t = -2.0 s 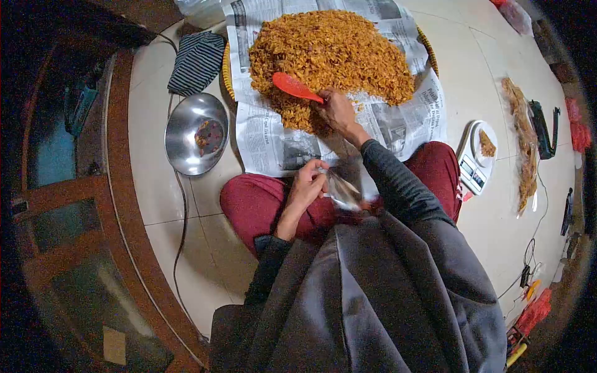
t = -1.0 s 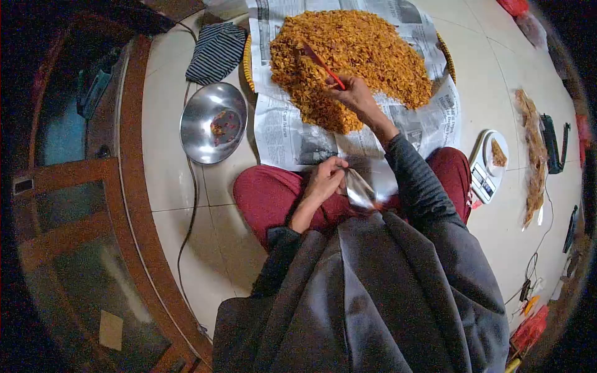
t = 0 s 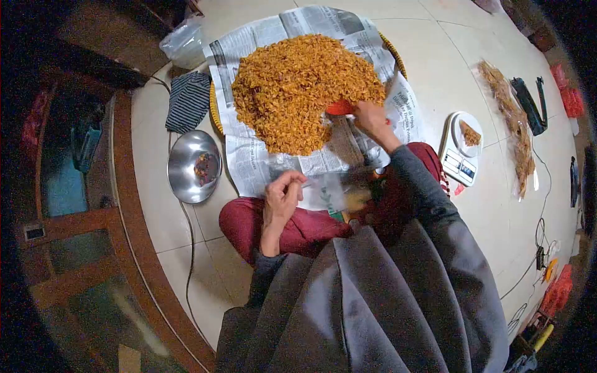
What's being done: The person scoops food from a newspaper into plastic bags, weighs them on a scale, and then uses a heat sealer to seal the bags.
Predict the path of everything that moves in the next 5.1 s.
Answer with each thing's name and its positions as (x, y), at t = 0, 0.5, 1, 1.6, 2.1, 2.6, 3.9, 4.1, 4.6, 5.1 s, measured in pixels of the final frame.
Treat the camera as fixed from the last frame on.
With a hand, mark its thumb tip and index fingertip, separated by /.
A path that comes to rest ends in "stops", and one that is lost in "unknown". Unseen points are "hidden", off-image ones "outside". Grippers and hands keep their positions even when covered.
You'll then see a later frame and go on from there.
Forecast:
red plastic rice spoon: (345, 108) (351, 98) (332, 86) (326, 105) (459, 159) (484, 173) (320, 177) (319, 170) (323, 164) (323, 129)
small clear plastic bag: (319, 191) (309, 150) (324, 107) (316, 124) (426, 105) (469, 130) (476, 137) stops
small clear plastic bag: hidden hidden hidden hidden hidden hidden hidden hidden (316, 198) (302, 224)
left hand: (295, 181)/(302, 179) (284, 132)/(284, 134) (297, 94)/(299, 104) (324, 106)/(318, 104) (436, 91)/(431, 88) (470, 142)/(474, 135) (279, 186)/(278, 175) (314, 183)/(309, 170) (312, 188)/(315, 188) (292, 199)/(301, 188)
right hand: (354, 113)/(359, 112) (360, 103)/(367, 99) (359, 98)/(354, 90) (334, 131)/(334, 123) (471, 173)/(478, 156) (497, 192)/(495, 181) (345, 177)/(337, 167) (345, 176)/(338, 168) (336, 192)/(334, 181) (329, 130)/(334, 130)

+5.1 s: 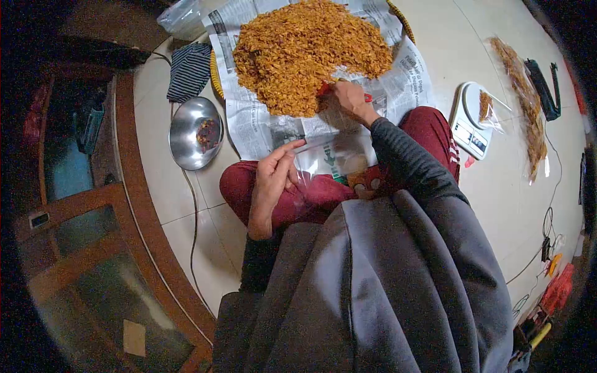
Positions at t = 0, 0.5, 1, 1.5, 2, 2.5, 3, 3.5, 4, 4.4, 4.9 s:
red plastic rice spoon: (326, 90) (339, 69) (310, 61) (347, 57) (303, 70) (518, 144) (531, 131) (389, 40) (331, 39) (262, 47) (253, 87)
small clear plastic bag: (487, 107) (487, 107) (487, 107) (487, 107) (487, 107) (487, 107) (439, 112) (362, 126) (283, 120) (286, 113) (291, 112)
small clear plastic bag: (303, 186) (288, 120) (310, 79) (279, 83) (290, 94) (406, 69) (481, 103) stops
left hand: (291, 158)/(300, 147) (270, 101)/(273, 107) (279, 66)/(283, 76) (249, 75)/(255, 78) (281, 80)/(281, 72) (419, 58)/(418, 54) (483, 128)/(489, 105) (370, 137)/(373, 118) (281, 135)/(279, 121) (283, 129)/(282, 120) (289, 129)/(287, 120)
right hand: (333, 92)/(338, 92) (356, 72)/(365, 68) (337, 71)/(339, 70) (374, 76)/(368, 60) (324, 98)/(323, 92) (502, 144)/(506, 152) (526, 140)/(527, 139) (391, 72)/(386, 67) (347, 60)/(358, 62) (293, 90)/(302, 80) (299, 88)/(296, 80)

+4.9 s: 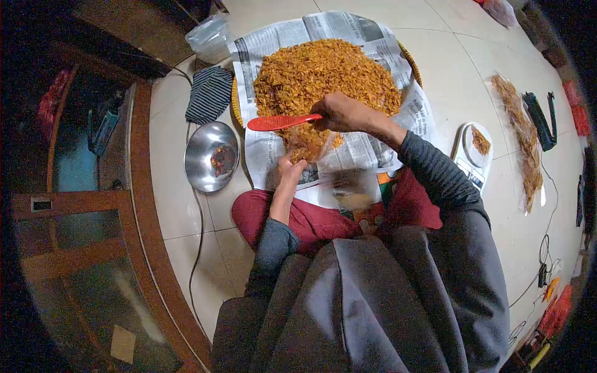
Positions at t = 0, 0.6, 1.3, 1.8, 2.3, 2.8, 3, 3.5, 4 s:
red plastic rice spoon: (279, 122) (284, 114) (521, 98) (395, 134) (339, 163) (343, 116) (340, 114) (360, 107) (328, 102)
small clear plastic bag: (306, 148) (311, 143) (505, 123) hidden hidden hidden hidden hidden hidden
small clear plastic bag: hidden hidden hidden (370, 159) (340, 196) (308, 211) (304, 195) (315, 141) (329, 121)
left hand: (304, 164)/(303, 155) (310, 162)/(313, 154) (356, 176)/(358, 165) (361, 168)/(360, 163) (338, 178)/(341, 189) (305, 186)/(308, 183) (285, 174)/(289, 169) (297, 128)/(295, 132) (297, 106)/(303, 112)
right hand: (320, 128)/(318, 120) (320, 119)/(322, 106) (529, 126)/(529, 123) (430, 145)/(431, 132) (354, 186)/(354, 178) (354, 120)/(357, 118) (349, 116)/(356, 118) (375, 111)/(383, 109) (361, 113)/(350, 103)

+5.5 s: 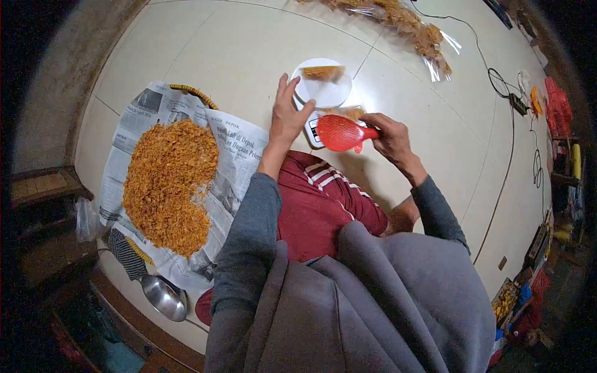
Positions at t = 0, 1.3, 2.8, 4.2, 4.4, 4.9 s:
red plastic rice spoon: (344, 133) (126, 221) (400, 3) (193, 198) (190, 208) (187, 250)
small clear plastic bag: (346, 114) (190, 241) (411, 31) hidden hidden hidden
small clear plastic bag: hidden hidden hidden (193, 253) (193, 262) (216, 285)
left hand: (314, 102)/(298, 78) (197, 263)/(191, 253) (264, 245)/(254, 233) (181, 290)/(194, 271) (200, 279)/(205, 273) (199, 291)/(213, 291)
right hand: (373, 129)/(364, 117) (161, 245)/(167, 230) (432, 28)/(433, 23) (201, 232)/(201, 229) (205, 238)/(204, 229) (209, 269)/(210, 261)

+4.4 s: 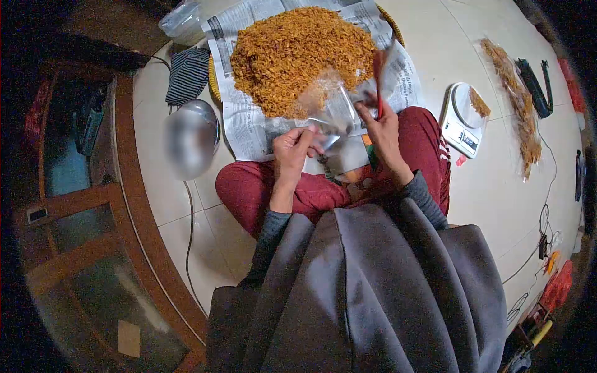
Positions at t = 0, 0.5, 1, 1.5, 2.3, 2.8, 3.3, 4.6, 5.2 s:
red plastic rice spoon: (379, 75) (315, 100) (316, 91) (329, 68) (294, 73) (460, 116) (488, 140) (313, 149) (322, 124)
small clear plastic bag: (479, 104) (479, 104) (479, 104) (479, 104) (479, 104) (479, 104) (492, 133) hidden hidden
small clear plastic bag: (327, 110) (308, 153) (278, 136) (303, 102) (290, 96) (404, 60) (470, 105) stops
left hand: (316, 130)/(319, 131) (291, 142)/(295, 156) (247, 128)/(252, 127) (283, 90)/(280, 97) (285, 79)/(286, 80) (409, 45)/(405, 44) (469, 106)/(474, 101) (329, 161)/(323, 156) (317, 164)/(307, 156)
right hand: (361, 104)/(363, 99) (320, 132)/(321, 129) (326, 91)/(331, 90) (349, 71)/(356, 66) (309, 98)/(314, 92) (476, 132)/(481, 116) (499, 158)/(500, 147) (338, 150)/(335, 136) (352, 136)/(343, 127)

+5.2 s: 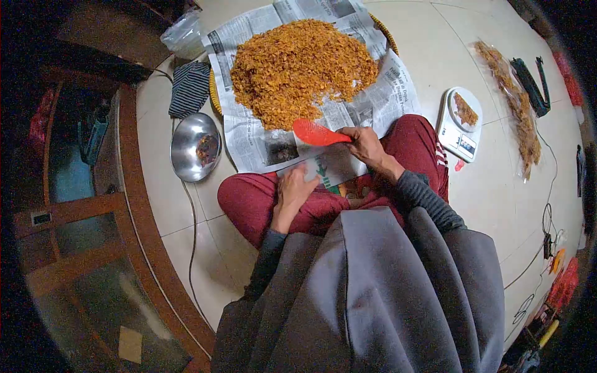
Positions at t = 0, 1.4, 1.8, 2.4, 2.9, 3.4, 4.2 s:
red plastic rice spoon: (319, 135) (336, 82) (322, 71) (301, 80) (442, 114) (469, 146) (320, 66)
small clear plastic bag: (465, 110) (465, 110) (465, 110) (465, 110) (465, 110) (483, 135) (303, 124)
small clear plastic bag: hidden (286, 129) (301, 105) (294, 107) (388, 76) (474, 109) (474, 109)
left hand: (315, 174)/(305, 167) (265, 113)/(269, 117) (285, 86)/(286, 101) (278, 83)/(282, 89) (381, 58)/(378, 58) (470, 113)/(476, 96) (308, 140)/(309, 127)
right hand: (349, 145)/(339, 137) (352, 87)/(349, 80) (351, 73)/(338, 65) (314, 104)/(317, 95) (460, 140)/(463, 120) (485, 160)/(488, 149) (346, 71)/(347, 69)

